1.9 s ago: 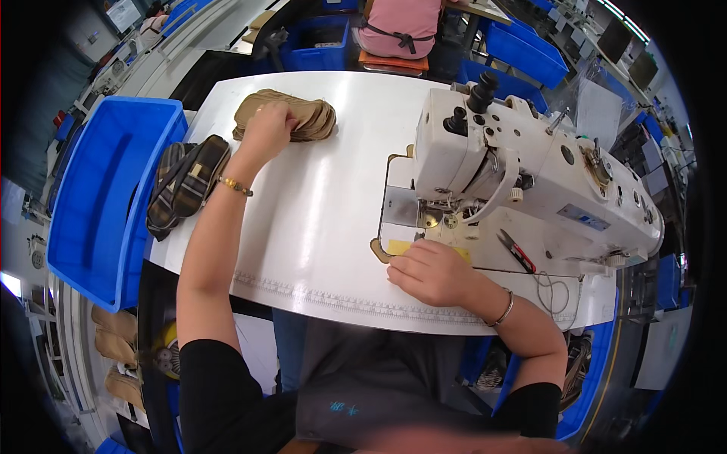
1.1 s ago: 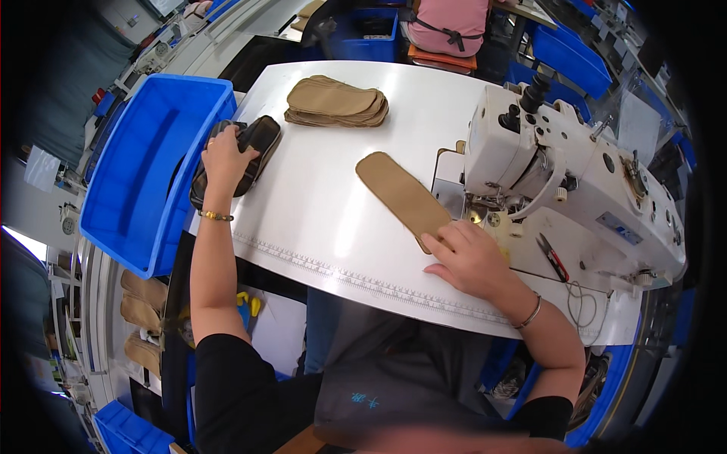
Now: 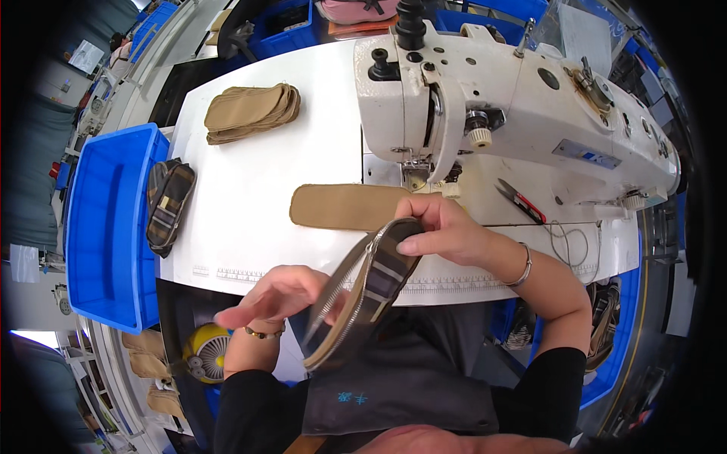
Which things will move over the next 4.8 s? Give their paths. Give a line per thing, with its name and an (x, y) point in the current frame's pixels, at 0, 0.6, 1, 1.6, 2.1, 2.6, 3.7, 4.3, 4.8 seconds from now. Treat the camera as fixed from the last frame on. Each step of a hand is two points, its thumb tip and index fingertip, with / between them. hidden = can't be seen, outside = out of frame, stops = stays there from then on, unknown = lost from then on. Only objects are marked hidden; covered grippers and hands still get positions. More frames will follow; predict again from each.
dark plaid zippered pouch piece: (366, 289) (373, 294) (361, 274) (367, 290) (368, 291) (366, 300) (343, 223) stops
left hand: (208, 326)/(324, 301) (335, 229)/(338, 263) (362, 265)/(362, 247) (372, 294)/(383, 277) (354, 255)/(362, 261) (350, 271)/(350, 273) (387, 191)/(385, 189) (397, 193)/(394, 191) (389, 196)/(392, 194)
right hand: (400, 251)/(398, 241) (397, 308)/(392, 289) (387, 261)/(387, 256) (393, 277)/(395, 275) (386, 284)/(390, 285) (378, 300)/(381, 299) (391, 256)/(386, 228) (415, 227)/(417, 220) (415, 239)/(406, 224)

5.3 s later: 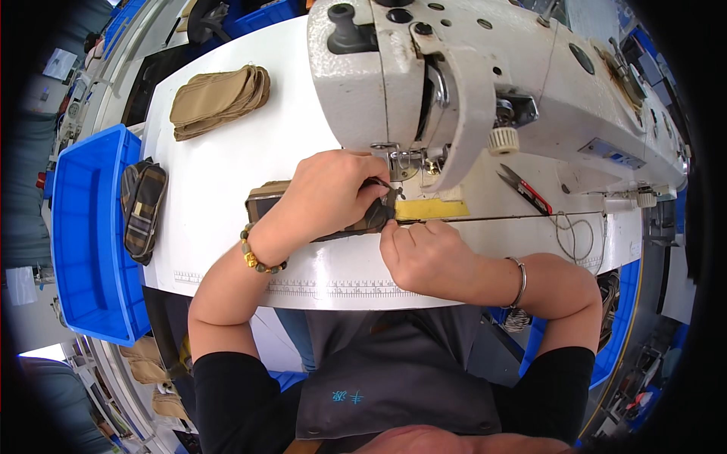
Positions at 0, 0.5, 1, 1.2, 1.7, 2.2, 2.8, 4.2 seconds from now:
dark plaid zippered pouch piece: (321, 213) (323, 213) (323, 203) (326, 187) (327, 190) (327, 189) (327, 181) (320, 175)
left hand: (377, 187)/(378, 183) (377, 188)/(375, 180) (376, 162)/(377, 151) (378, 146)/(389, 127) (375, 148)/(387, 133) (379, 149)/(384, 135) (376, 139)/(381, 122) (375, 165)/(384, 154)
right hand: (405, 241)/(395, 228) (405, 248)/(400, 228) (406, 218)/(395, 193) (415, 204)/(404, 176) (410, 204)/(397, 174) (411, 209)/(395, 179) (414, 205)/(401, 178) (409, 177)/(399, 168)

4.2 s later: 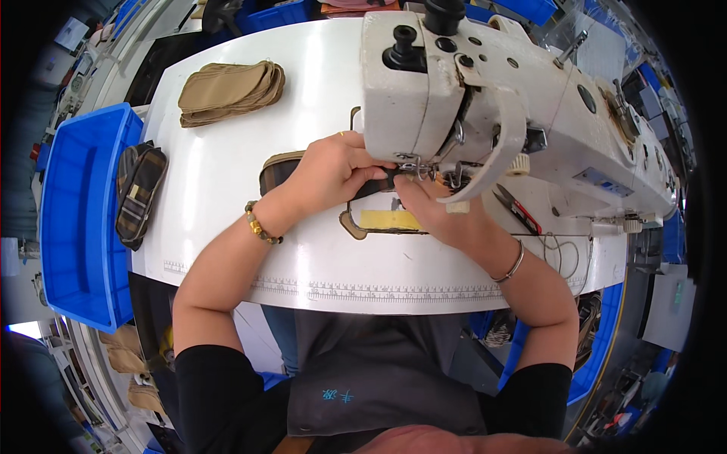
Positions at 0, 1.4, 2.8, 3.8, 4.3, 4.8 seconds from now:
tan oval fabric panel: hidden hidden hidden (382, 251) (385, 232) hidden
dark plaid zippered pouch piece: (324, 178) (323, 179) (344, 230) (360, 241) (360, 231) (364, 232)
left hand: (378, 174)/(388, 164) (379, 185)/(388, 165) (375, 176)/(375, 161) (377, 208)/(391, 191) (370, 210)/(378, 188) (376, 222)/(391, 209)
right hand: (410, 188)/(401, 179) (410, 211)/(404, 190) (391, 237)/(381, 220) (397, 252)/(398, 234) (392, 268)/(398, 252) (392, 271)/(401, 258)

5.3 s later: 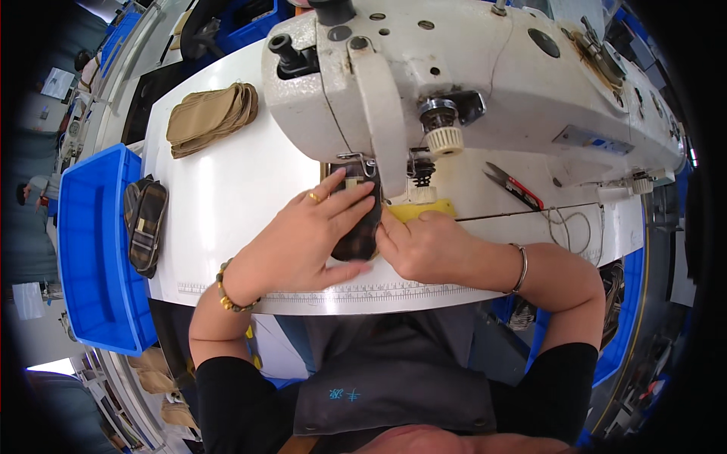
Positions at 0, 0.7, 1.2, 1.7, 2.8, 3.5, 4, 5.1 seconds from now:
dark plaid zippered pouch piece: (356, 204) (351, 193) (353, 179) (352, 173) (353, 174) (358, 179) (359, 178) (359, 171)
left hand: (349, 242)/(370, 199) (351, 241)/(378, 213) (352, 220)/(380, 185) (351, 211)/(362, 188) (351, 223)/(368, 191) (364, 225)/(368, 209) (367, 232)/(372, 214) (366, 181)/(370, 168)
right hand: (394, 245)/(389, 225) (389, 262)/(400, 263) (385, 242)/(393, 237) (396, 214)/(398, 207) (395, 202)/(393, 195) (401, 244)/(396, 229) (395, 248)/(391, 234) (394, 192)/(386, 186)

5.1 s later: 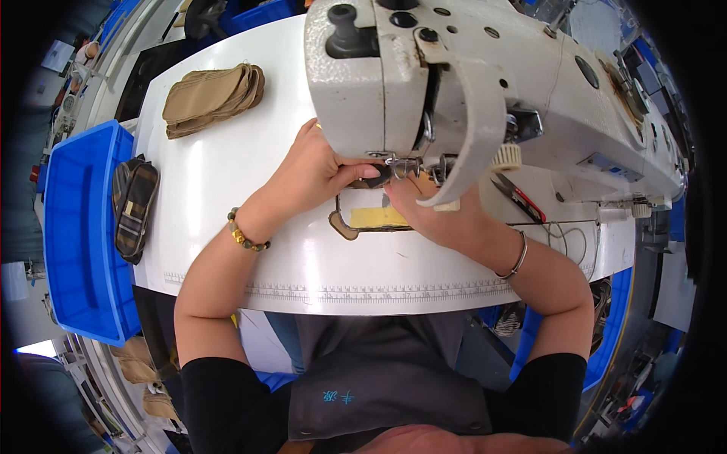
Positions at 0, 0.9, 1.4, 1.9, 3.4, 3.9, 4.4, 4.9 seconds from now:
dark plaid zippered pouch piece: (366, 168) (347, 139) (347, 140) (366, 169) (367, 175) (363, 177) (364, 176) (327, 146)
left hand: (373, 179)/(378, 166) (370, 179)/(350, 174) (362, 185)/(368, 166) (365, 184)/(374, 169) (368, 186)/(375, 175) (368, 185)/(375, 173) (369, 177)/(374, 163) (365, 171)/(371, 156)
right hand: (399, 193)/(392, 186) (403, 184)/(398, 180) (399, 190)/(390, 178) (401, 195)/(415, 191) (403, 199)/(393, 183) (410, 205)/(397, 186) (403, 204)/(391, 187) (403, 211)/(396, 198)

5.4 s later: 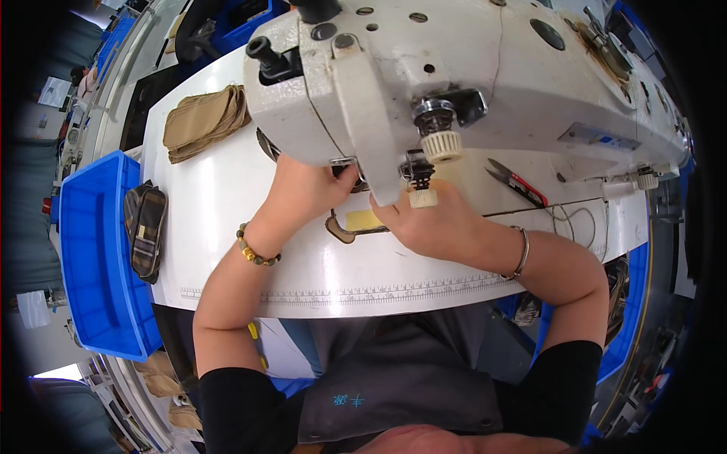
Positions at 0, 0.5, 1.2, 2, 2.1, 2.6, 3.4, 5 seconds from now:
dark plaid zippered pouch piece: (307, 159) (303, 159) (303, 169) (303, 194) (308, 190) (310, 191) (311, 212) (302, 204)
left hand: (353, 174)/(356, 152) (356, 167)/(360, 146) (353, 168)/(358, 147) (354, 172)/(351, 153) (353, 189)/(350, 165) (332, 176)/(340, 168) (357, 203)/(365, 183) (349, 193)/(369, 182)
right hand: (395, 213)/(372, 192) (397, 209)/(372, 184) (395, 209)/(373, 186) (395, 203)/(373, 185) (394, 203)/(374, 187) (383, 200)/(377, 182) (383, 223)/(380, 219) (388, 221)/(382, 211)

